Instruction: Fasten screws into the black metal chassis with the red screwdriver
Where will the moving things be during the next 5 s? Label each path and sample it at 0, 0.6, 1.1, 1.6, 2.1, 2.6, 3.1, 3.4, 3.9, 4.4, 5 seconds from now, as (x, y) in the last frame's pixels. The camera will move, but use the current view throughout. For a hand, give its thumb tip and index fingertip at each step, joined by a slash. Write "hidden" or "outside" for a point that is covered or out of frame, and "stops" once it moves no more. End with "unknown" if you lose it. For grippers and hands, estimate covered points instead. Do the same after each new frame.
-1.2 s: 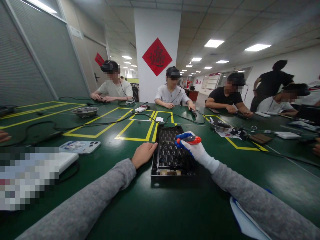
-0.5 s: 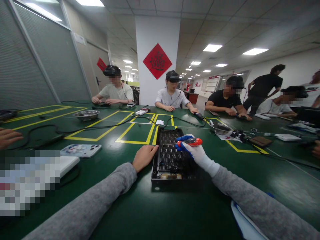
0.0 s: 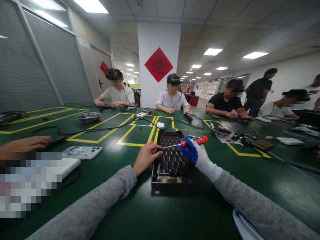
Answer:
red and black screwdriver: (190, 142) (192, 143) (193, 140) (190, 141) (187, 143) (190, 141) (187, 141) (184, 144) (183, 145) (184, 144) (186, 142)
left hand: (162, 152)/(162, 149) (161, 150)/(161, 149) (162, 152)/(164, 150) (161, 152)/(166, 150) (162, 153)/(166, 151) (162, 152)/(167, 151) (157, 158)/(160, 167) (158, 168)/(160, 176) (159, 168)/(160, 178) stops
right hand: (189, 139)/(189, 138) (184, 143)/(186, 139) (186, 141)/(184, 136) (182, 143)/(181, 139) (178, 147)/(178, 142) (181, 144)/(180, 140) (183, 144)/(179, 143) (179, 148)/(176, 148) (178, 150)/(175, 148) (178, 149)/(176, 148) (182, 145)/(179, 144)

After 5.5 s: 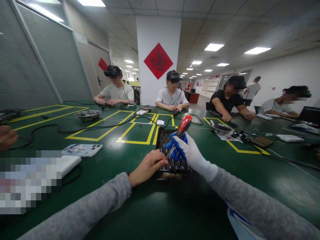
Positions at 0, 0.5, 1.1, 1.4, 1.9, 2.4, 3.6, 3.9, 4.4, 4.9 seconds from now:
red and black screwdriver: (179, 133) (176, 133) (175, 134) stops
right hand: (175, 136)/(174, 136) (175, 136)/(170, 138) (174, 138)/(168, 140) (173, 139)/(168, 139) (174, 139)/(170, 138) (175, 139)/(169, 138) (173, 139)/(166, 139) stops

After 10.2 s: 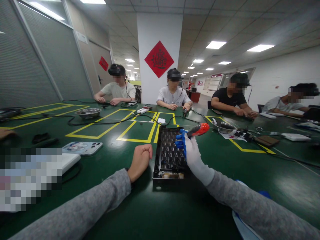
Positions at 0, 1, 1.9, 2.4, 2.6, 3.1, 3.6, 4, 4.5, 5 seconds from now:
red and black screwdriver: (191, 134) (195, 130) (200, 136) (198, 141) (195, 144) (191, 144) (191, 142) (197, 137) (194, 138) (194, 138)
left hand: (148, 155)/(150, 159) (171, 151)/(171, 147) (171, 152)/(170, 153) (170, 151)/(169, 155) (170, 150)/(168, 155) (169, 150)/(168, 155) (168, 149)/(168, 157) (168, 145)/(168, 156) (172, 150)/(177, 166) (172, 150)/(178, 167)
right hand: (185, 134)/(182, 132) (191, 128)/(185, 133) (196, 133)/(187, 135) (189, 143)/(183, 139) (187, 147)/(182, 140) (181, 150)/(180, 142) (183, 148)/(179, 139) (191, 141)/(187, 136) (190, 142)/(184, 140) (190, 142)/(184, 141)

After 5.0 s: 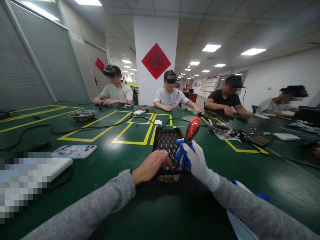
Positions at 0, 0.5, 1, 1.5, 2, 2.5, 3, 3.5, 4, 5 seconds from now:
left hand: (167, 152)/(173, 169) (167, 153)/(173, 170) (167, 152)/(173, 170) (167, 153)/(173, 170) (167, 152)/(172, 170) (165, 148)/(166, 160) (171, 160)/(169, 161) (170, 168)/(173, 167) stops
right hand: (184, 144)/(179, 143) (184, 143)/(179, 143) (185, 142)/(179, 142) (184, 143)/(179, 144) (185, 141)/(180, 142) (190, 136)/(184, 141) (189, 135)/(185, 137) (185, 139)/(182, 141) stops

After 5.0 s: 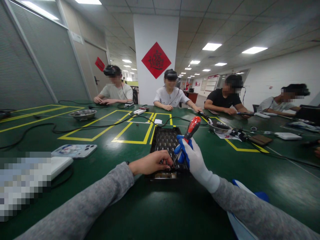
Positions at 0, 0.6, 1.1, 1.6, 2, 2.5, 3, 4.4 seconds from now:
left hand: (169, 168)/(172, 167) (174, 161)/(172, 164) (170, 152)/(172, 167) (174, 160)/(172, 163) (176, 164)/(173, 162) (175, 162)/(174, 163) stops

